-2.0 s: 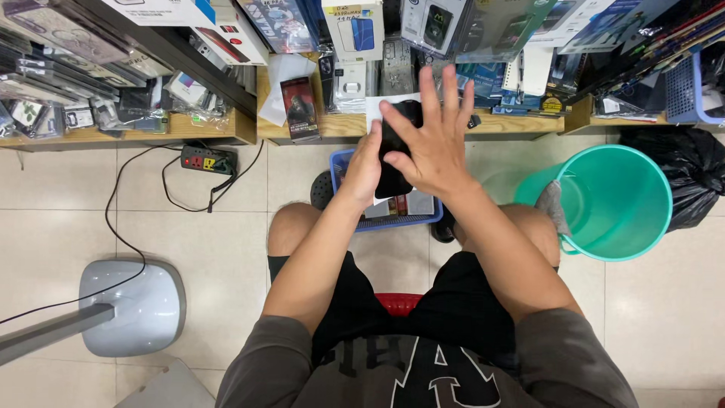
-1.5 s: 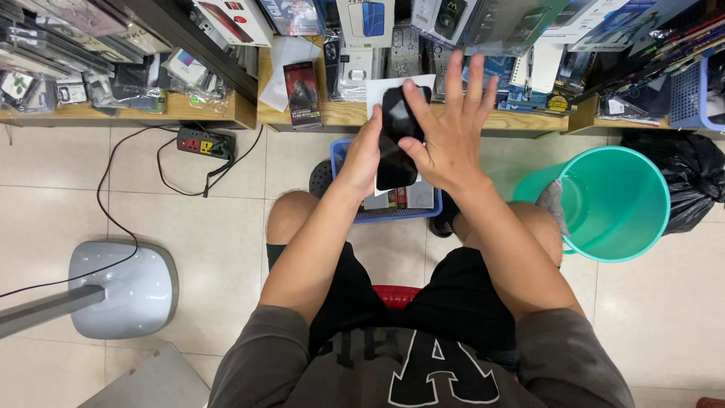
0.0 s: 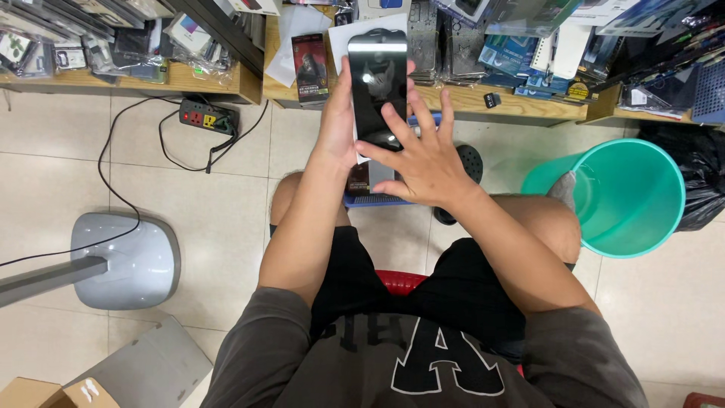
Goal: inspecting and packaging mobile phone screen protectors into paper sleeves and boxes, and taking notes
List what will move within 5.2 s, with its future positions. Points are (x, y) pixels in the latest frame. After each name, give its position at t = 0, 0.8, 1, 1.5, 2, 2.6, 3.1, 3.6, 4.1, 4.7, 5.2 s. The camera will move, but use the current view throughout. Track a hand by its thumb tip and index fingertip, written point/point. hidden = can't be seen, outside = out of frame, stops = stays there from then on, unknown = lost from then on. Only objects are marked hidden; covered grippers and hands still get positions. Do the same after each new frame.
black glass screen protector: (378, 91) (410, 118) (417, 124) (400, 107) (368, 88) (379, 91) (410, 110) (415, 113) (413, 108) (442, 111) (506, 100)
white paper sleeve: (365, 84) (404, 110) (413, 115) (393, 101) (357, 77) (369, 85) (397, 104) (406, 106) (400, 103) (427, 89) (382, 92)
left hand: (344, 59)/(400, 59) (389, 81)/(423, 90) (402, 87)/(433, 96) (374, 73)/(419, 77) (332, 53)/(388, 48) (340, 60)/(400, 57) (381, 80)/(397, 73) (390, 84)/(410, 76) (386, 78)/(414, 69) (421, 84)/(433, 60) (366, 73)/(386, 68)
right hand: (374, 195)/(357, 144) (441, 133)/(430, 68) (436, 127)/(440, 56) (383, 178)/(371, 119) (381, 192)/(357, 151) (384, 176)/(370, 124) (400, 151)/(390, 87) (409, 135)/(422, 60) (416, 117)/(447, 42) (470, 70)/(469, 41) (571, 51)/(532, 16)

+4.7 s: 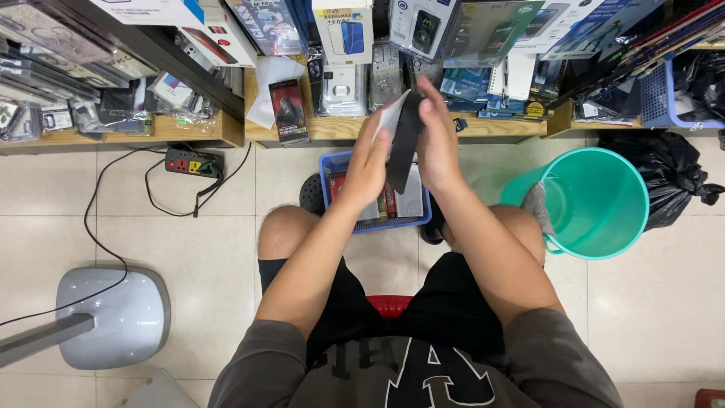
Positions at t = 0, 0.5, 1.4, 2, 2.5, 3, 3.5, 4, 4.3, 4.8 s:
black glass screen protector: (406, 141) (458, 126) (457, 133) (457, 111) (449, 126) (448, 121) (447, 119) (446, 118) (458, 103) (459, 91)
white paper sleeve: (389, 122) (346, 129) (366, 135) (371, 136) (375, 135) (376, 134) (375, 134) (374, 135) (377, 126) (384, 132)
left hand: (382, 119)/(392, 97) (333, 113)/(353, 107) (359, 116)/(375, 117) (364, 115)/(372, 118) (370, 117)/(373, 118) (373, 120)/(374, 124) (372, 120)/(373, 121) (372, 120)/(374, 118) (378, 126)/(375, 130) (391, 132)/(384, 138)
right hand: (425, 103)/(421, 78) (506, 81)/(468, 55) (501, 85)/(468, 71) (499, 69)/(470, 42) (493, 83)/(452, 65) (491, 78)/(451, 58) (491, 76)/(450, 55) (487, 73)/(448, 54) (508, 65)/(476, 45) (509, 64)/(495, 56)

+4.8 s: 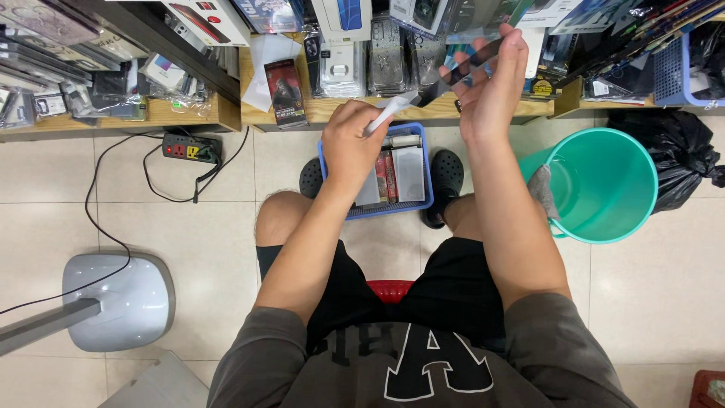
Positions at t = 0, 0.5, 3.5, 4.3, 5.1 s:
black glass screen protector: (462, 70) (431, 82) hidden hidden hidden
white paper sleeve: (385, 114) (398, 116) (408, 176) stops
white paper sleeve: (368, 187) (368, 187) (363, 171) (356, 131) (358, 90)
left hand: (390, 115)/(382, 121) (401, 118)/(393, 126) (327, 311)/(383, 269) (317, 257)/(264, 221) (368, 62)/(365, 72)
right hand: (516, 40)/(501, 31) (457, 72)/(462, 40) (357, 192)/(379, 173) (358, 142)/(362, 142) (364, 142)/(369, 139)

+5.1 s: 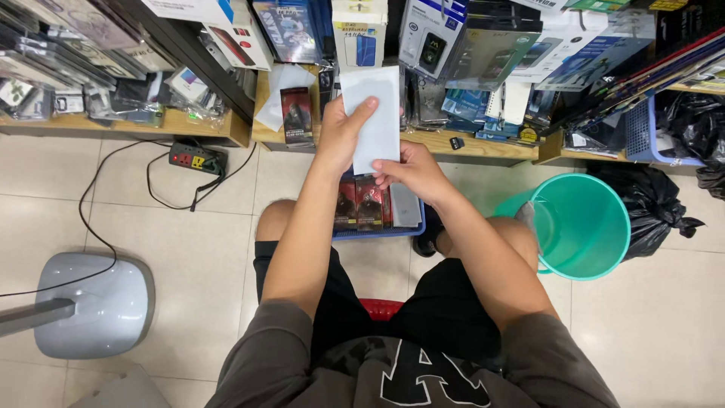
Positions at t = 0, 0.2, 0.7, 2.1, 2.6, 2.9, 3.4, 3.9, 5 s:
white paper sleeve: (373, 120) (373, 123) (367, 123) (398, 155) (412, 169) (414, 183) (399, 162) (403, 165) (396, 133)
black glass screen protector: hidden hidden (364, 65) (422, 104) (443, 116) (452, 123) (471, 129) (432, 144) (407, 144)
left hand: (388, 96)/(384, 103) (388, 103)/(384, 112) (378, 99)/(373, 110) (411, 144)/(416, 138) (420, 163)/(426, 154) (421, 177)/(433, 152) (394, 142)/(403, 145) (404, 153)/(420, 149) (403, 131)/(406, 110)
right hand: (373, 166)/(377, 164) (370, 167)/(375, 161) (369, 173)/(371, 170) (432, 123)/(443, 92) (477, 94)/(438, 74) (507, 87)/(458, 82) (543, 79)/(492, 79) (486, 86)/(436, 96) (421, 114)/(442, 86)

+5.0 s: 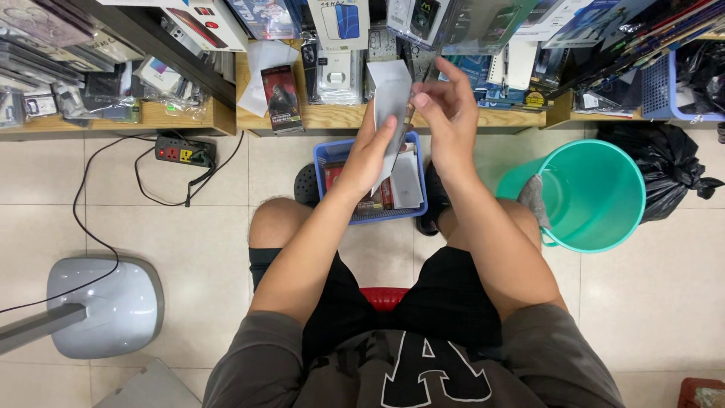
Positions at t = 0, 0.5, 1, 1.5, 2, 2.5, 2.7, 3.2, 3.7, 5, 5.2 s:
white paper sleeve: (389, 119) (393, 148) (406, 157) (359, 113) (359, 110) (360, 109) (360, 109) (361, 110) (362, 111) (402, 105) (414, 121)
black glass screen protector: (401, 130) (407, 122) (472, 108) (466, 115) (458, 114) (454, 117) (453, 116) (451, 115) (449, 114) (433, 111) (423, 110)
left hand: (395, 117)/(398, 90) (378, 114)/(429, 123) (398, 128)/(433, 138) (343, 94)/(370, 92) (337, 93)/(376, 91) (333, 92)/(382, 97) (335, 92)/(378, 93) (335, 93)/(378, 92) (337, 93)/(379, 93) (411, 125)/(401, 94) (432, 142)/(420, 103)
right hand: (415, 96)/(437, 61) (464, 89)/(457, 47) (552, 81)/(485, 43) (541, 73)/(471, 50) (527, 66)/(456, 48) (517, 69)/(450, 53) (515, 67)/(447, 54) (516, 60)/(446, 48) (511, 67)/(444, 52) (474, 56)/(438, 57) (443, 64)/(438, 78)

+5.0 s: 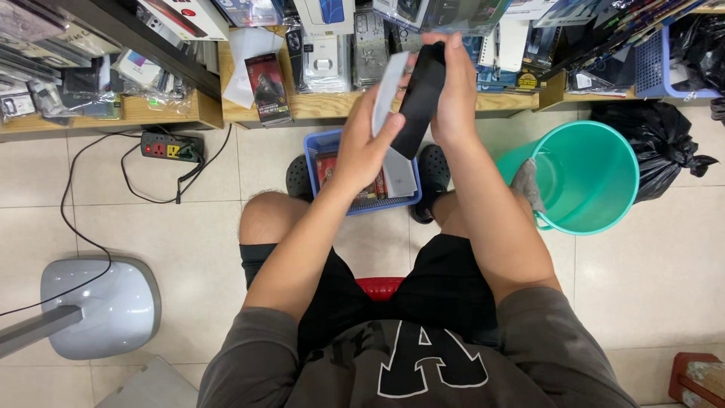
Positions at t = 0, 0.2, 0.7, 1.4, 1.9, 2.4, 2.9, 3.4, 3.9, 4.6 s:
white paper sleeve: (389, 93) (402, 109) (390, 131) (339, 104) (330, 98) (335, 99) stops
black glass screen protector: (420, 99) (410, 98) (406, 106) (454, 111) (446, 107) (449, 105) (443, 109) (435, 113) stops
left hand: (398, 114)/(387, 81) (421, 131)/(407, 90) (372, 117)/(426, 114) (322, 82)/(362, 83) (303, 79)/(352, 75) (309, 80)/(357, 77) (311, 81)/(357, 78) (313, 81)/(358, 79) (313, 80)/(359, 80) (315, 81)/(362, 83)
right hand: (460, 39)/(423, 41) (428, 48)/(425, 63) (498, 52)/(443, 18) (526, 57)/(450, 46) (520, 41)/(441, 37) (521, 38)/(444, 32) (508, 42)/(428, 42) (493, 45)/(413, 62) (490, 45)/(412, 58) (490, 42)/(410, 56)

